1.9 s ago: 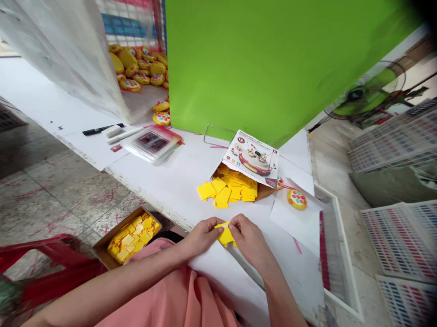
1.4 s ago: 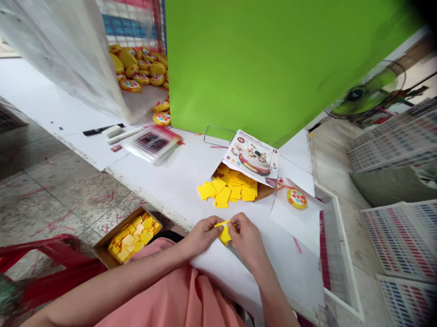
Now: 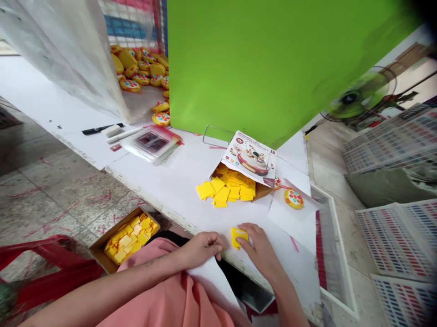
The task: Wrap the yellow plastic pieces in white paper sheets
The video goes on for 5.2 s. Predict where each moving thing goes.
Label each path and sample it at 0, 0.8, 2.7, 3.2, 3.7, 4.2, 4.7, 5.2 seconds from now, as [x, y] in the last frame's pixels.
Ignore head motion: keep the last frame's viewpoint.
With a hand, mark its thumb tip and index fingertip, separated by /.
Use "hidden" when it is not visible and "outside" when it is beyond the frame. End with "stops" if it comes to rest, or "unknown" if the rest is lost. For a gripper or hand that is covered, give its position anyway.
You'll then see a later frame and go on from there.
white paper sheet: [215, 286] [208, 295] [240, 253] [222, 248] [210, 247] [211, 250] stops
stack of yellow plastic pieces: [239, 238] [212, 217] hidden hidden hidden hidden hidden hidden
left hand: [223, 249]/[224, 253] [223, 274]/[231, 277] [207, 220]/[209, 206] [218, 234]/[222, 215] [221, 236]/[224, 237] [220, 244]/[228, 238] [220, 241]/[224, 244] [214, 238]/[212, 238]
right hand: [242, 240]/[239, 228] [211, 219]/[213, 203] unknown

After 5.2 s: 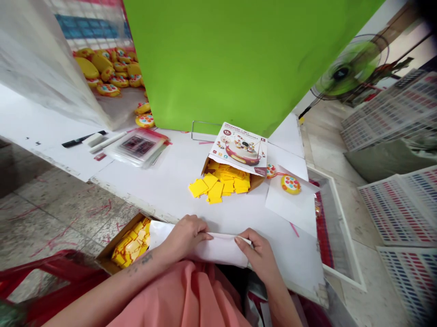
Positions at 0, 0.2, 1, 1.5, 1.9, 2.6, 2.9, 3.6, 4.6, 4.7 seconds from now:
white paper sheet: [208, 248] [210, 246] [204, 247] [204, 250] [204, 250] [201, 250] [199, 251] [201, 258] stops
flat yellow plastic piece: [216, 190] [216, 190] [216, 190] [216, 190] [216, 190] [216, 190] [214, 193] [232, 213] [222, 227] [222, 228]
left hand: [210, 235]/[207, 236] [211, 238]/[210, 227] [217, 229]/[215, 232] [215, 224]/[214, 228] [216, 224]/[214, 227] [211, 227]/[209, 229] [211, 229]/[209, 230] [217, 240]/[217, 238] [221, 233]/[220, 231] [222, 233]/[220, 230]
right hand: [240, 238]/[240, 246] [242, 237]/[242, 245] [233, 232]/[229, 231] [236, 225]/[230, 219] [231, 229]/[228, 223] [232, 214]/[231, 205] [216, 196]/[216, 176] [229, 217]/[243, 195] [235, 225]/[241, 193] [235, 225]/[244, 193]

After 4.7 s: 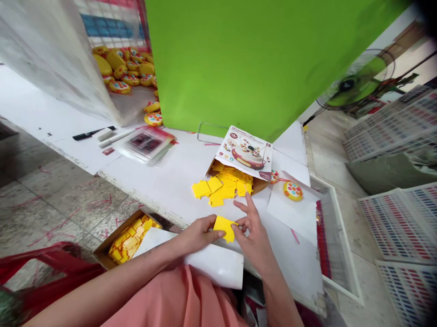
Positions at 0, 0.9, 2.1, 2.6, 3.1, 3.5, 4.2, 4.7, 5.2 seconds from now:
white paper sheet: [203, 261] [203, 261] [203, 261] [203, 261] [203, 261] [203, 261] [203, 261] [203, 261] [209, 248]
flat yellow plastic piece: [225, 229] [225, 232] [222, 231] [226, 231] [225, 233] [226, 232] [226, 231] [225, 229] [243, 224]
left hand: [225, 234]/[223, 231] [222, 228]/[225, 224] [224, 226]/[223, 226] [224, 227]/[224, 225] [225, 230]/[226, 226] [225, 227]/[224, 227] [223, 226]/[222, 226] [221, 224]/[223, 223] [219, 215]/[221, 212]
right hand: [238, 227]/[249, 195] [236, 232]/[235, 236] [235, 224]/[233, 228] [237, 225]/[233, 226] [237, 226]/[235, 227] [237, 226]/[234, 227] [236, 227]/[237, 221] [231, 224]/[229, 226] [251, 219]/[247, 211]

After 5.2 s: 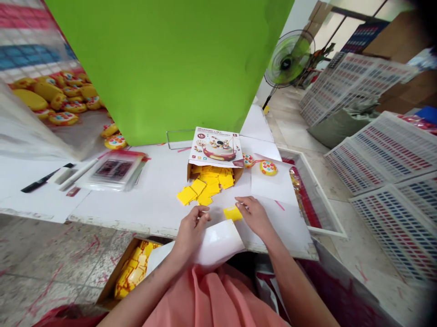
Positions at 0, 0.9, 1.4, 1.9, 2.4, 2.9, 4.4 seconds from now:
white paper sheet: [208, 247] [210, 243] [206, 246] [206, 251] [206, 252] [215, 254] [223, 262]
flat yellow plastic piece: [186, 195] [186, 195] [186, 195] [183, 197] [195, 198] [218, 204] [219, 219]
left hand: [208, 214]/[209, 211] [211, 220]/[214, 224] [205, 221]/[208, 226] [205, 229]/[209, 233] [209, 228]/[211, 231] [212, 218]/[210, 211] [214, 217]/[218, 212]
right hand: [238, 206]/[233, 200] [227, 217]/[221, 214] [222, 210]/[220, 208] [192, 196]/[173, 191] [201, 198]/[189, 185] [224, 205]/[229, 184] [225, 207]/[224, 211]

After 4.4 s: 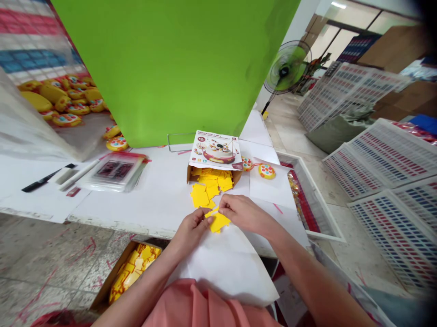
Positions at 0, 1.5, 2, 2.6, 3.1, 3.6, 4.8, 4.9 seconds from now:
white paper sheet: [222, 263] [224, 264] [225, 262] [225, 265] [218, 254] [213, 249] [201, 254] [201, 254]
flat yellow plastic piece: [218, 221] [218, 223] [239, 215] [241, 213] [252, 207] stops
left hand: [213, 218]/[217, 214] [213, 217]/[217, 215] [211, 215]/[213, 214] [211, 218]/[215, 218] [212, 226]/[212, 223] [210, 222]/[209, 227] [200, 230]/[201, 231] [200, 230]/[200, 232]
right hand: [224, 208]/[223, 212] [219, 210]/[215, 213] [245, 206]/[241, 206] [234, 216]/[231, 206] [233, 222]/[226, 217] [222, 220]/[218, 217] [195, 208]/[193, 188] [198, 206]/[191, 190]

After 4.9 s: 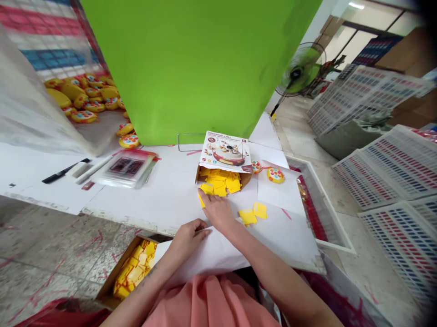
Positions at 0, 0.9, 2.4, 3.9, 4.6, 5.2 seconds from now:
white paper sheet: [208, 254] [218, 249] [223, 255] [221, 254] [224, 249] [225, 259]
flat yellow plastic piece: [203, 200] [223, 204] [221, 224] [220, 225] [248, 210] [252, 207]
left hand: [208, 231]/[208, 232] [209, 226]/[213, 223] [219, 224]/[222, 219] [217, 220]/[221, 221] [213, 216]/[218, 215] [214, 215]/[222, 214]
right hand: [206, 207]/[200, 190] [236, 203]/[241, 185] [226, 214]/[226, 216] [225, 213]/[224, 208] [255, 202]/[251, 196] [236, 230]/[234, 235]

